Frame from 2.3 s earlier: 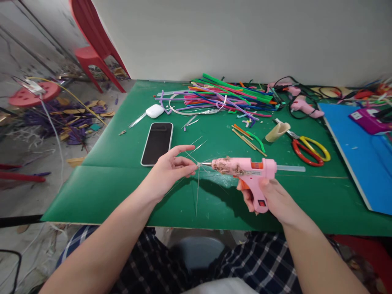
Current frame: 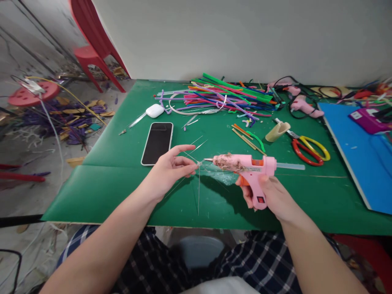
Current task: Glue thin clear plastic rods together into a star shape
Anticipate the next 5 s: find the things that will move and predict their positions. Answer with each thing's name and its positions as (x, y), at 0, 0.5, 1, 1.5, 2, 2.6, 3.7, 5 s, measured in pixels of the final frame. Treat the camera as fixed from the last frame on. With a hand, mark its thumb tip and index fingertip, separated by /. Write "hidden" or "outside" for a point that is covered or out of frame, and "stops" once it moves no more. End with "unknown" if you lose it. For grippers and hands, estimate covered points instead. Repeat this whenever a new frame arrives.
right hand: (258, 173)/(238, 187) (253, 179)/(235, 188) (255, 176)/(236, 188) (256, 173)/(236, 189) (256, 173)/(236, 188) (257, 174)/(237, 189) (258, 174)/(237, 189) (259, 178)/(237, 189)

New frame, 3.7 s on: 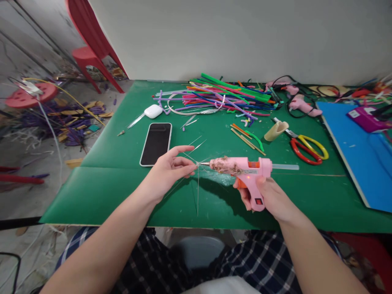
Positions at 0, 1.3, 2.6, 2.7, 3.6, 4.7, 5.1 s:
pink hot glue gun: (245, 171) (246, 173) (273, 170) (272, 174) (276, 180) stops
star of thin clear plastic rods: (198, 164) (198, 164) (199, 163) (198, 166) (198, 166) (173, 164) (181, 180)
left hand: (199, 165)/(195, 149) (198, 166)/(194, 149) (195, 162)/(193, 150) (191, 161)/(190, 149) (182, 170)/(191, 162) (166, 168)/(172, 167) (183, 179)/(185, 178)
right hand: (256, 174)/(236, 189) (257, 177)/(236, 189) (272, 180)/(276, 174) (271, 182)/(279, 177) (224, 175)/(222, 172) (236, 184)/(228, 183) (206, 191)/(213, 198)

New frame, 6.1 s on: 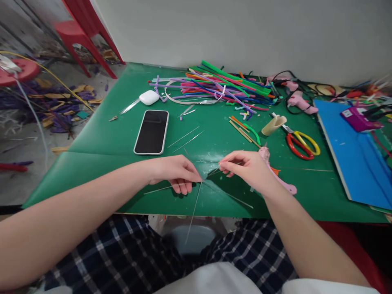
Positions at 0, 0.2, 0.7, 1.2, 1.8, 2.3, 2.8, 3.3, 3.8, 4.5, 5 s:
pink hot glue gun: (270, 170) (270, 170) (270, 170) (270, 170) (270, 170) (270, 170) (270, 170) (270, 170) (270, 170) (263, 174) (239, 205)
star of thin clear plastic rods: (203, 180) (206, 177) (205, 177) (204, 177) (206, 170) (202, 166) (209, 165) (207, 165) (203, 161) (169, 149) (157, 147)
left hand: (205, 179)/(203, 184) (191, 174)/(195, 173) (178, 186)/(180, 174) (203, 176)/(204, 178) (195, 160)/(200, 159) (192, 153)/(198, 151) (198, 154)/(202, 157) (206, 164)/(200, 163) (200, 162)/(194, 158) (155, 157)/(142, 153) (143, 159)/(114, 157)
right hand: (219, 164)/(220, 166) (222, 162)/(221, 164) (222, 164)/(222, 165) (224, 166)/(222, 167) (245, 174)/(246, 172) (245, 182)/(251, 171) (249, 172)/(249, 166) (233, 160)/(226, 155) (239, 164)/(231, 142) (266, 186)/(271, 175) unknown

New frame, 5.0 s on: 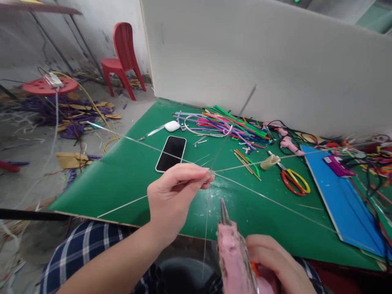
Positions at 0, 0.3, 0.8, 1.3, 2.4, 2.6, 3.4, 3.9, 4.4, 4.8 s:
pink hot glue gun: (248, 224) (228, 252) (226, 250) (227, 249) (226, 250) (225, 250) (230, 251) (247, 192) (250, 189) (250, 189)
star of thin clear plastic rods: (213, 172) (213, 173) (213, 173) (213, 173) (213, 173) (213, 173) (213, 171) (213, 169) (232, 187) (237, 193)
left hand: (204, 178)/(208, 176) (205, 180)/(208, 179) (205, 181)/(209, 180) (205, 180)/(209, 179) (205, 180)/(209, 179) (205, 180)/(209, 179) (205, 176)/(206, 173) (213, 171)/(209, 169) (230, 187)/(227, 186) (233, 194)/(233, 193)

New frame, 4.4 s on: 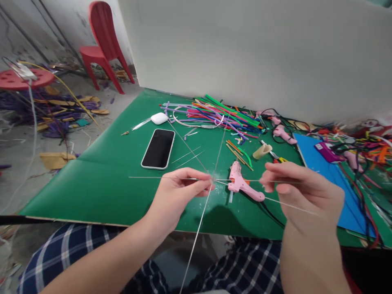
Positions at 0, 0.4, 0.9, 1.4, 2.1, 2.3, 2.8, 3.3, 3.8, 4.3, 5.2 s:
star of thin clear plastic rods: (213, 180) (220, 187) (213, 183) (210, 182) (208, 179) (208, 179) (208, 179) stops
left hand: (213, 180)/(209, 179) (217, 188)/(217, 187) (210, 184)/(207, 181) (208, 182)/(207, 179) (208, 177)/(205, 176) (208, 176)/(204, 175) (209, 175)/(198, 167) (209, 176)/(200, 166) (204, 180)/(203, 168) (201, 182)/(205, 172) (176, 153)/(206, 170)
right hand: (274, 182)/(275, 165) (264, 170)/(260, 168) (260, 173)/(260, 169) (251, 173)/(254, 172) (244, 172)/(243, 172) (241, 176)/(240, 175) stops

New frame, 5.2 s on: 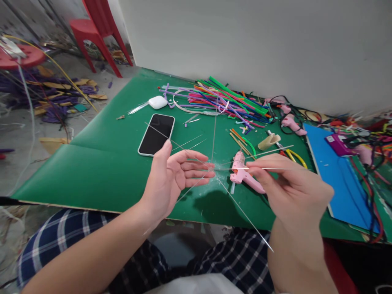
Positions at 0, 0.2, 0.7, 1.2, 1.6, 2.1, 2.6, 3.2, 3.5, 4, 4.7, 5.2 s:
star of thin clear plastic rods: (213, 169) (214, 168) (214, 167) (214, 167) (214, 167) (214, 166) (214, 166) (216, 167) (216, 167) (210, 172) (208, 181) (206, 182)
left hand: (173, 138)/(207, 159) (167, 136)/(209, 158) (198, 177)/(210, 155) (190, 152)/(210, 156) (185, 145)/(210, 159) (178, 141)/(212, 158) (187, 148)/(203, 153) (195, 151)/(207, 158) (196, 153)/(208, 160) (200, 166)/(204, 166) (193, 177)/(191, 167) (132, 167)/(134, 167)
right hand: (249, 169)/(249, 168) (250, 168)/(249, 168) (251, 167)/(251, 166) (250, 166)/(250, 166) (249, 167)/(249, 167) (250, 167)/(250, 167) (249, 166)/(248, 166) (241, 165)/(238, 165) (238, 165)/(236, 166) (230, 169)/(227, 169) (221, 175)/(219, 178) (220, 177)/(217, 180)

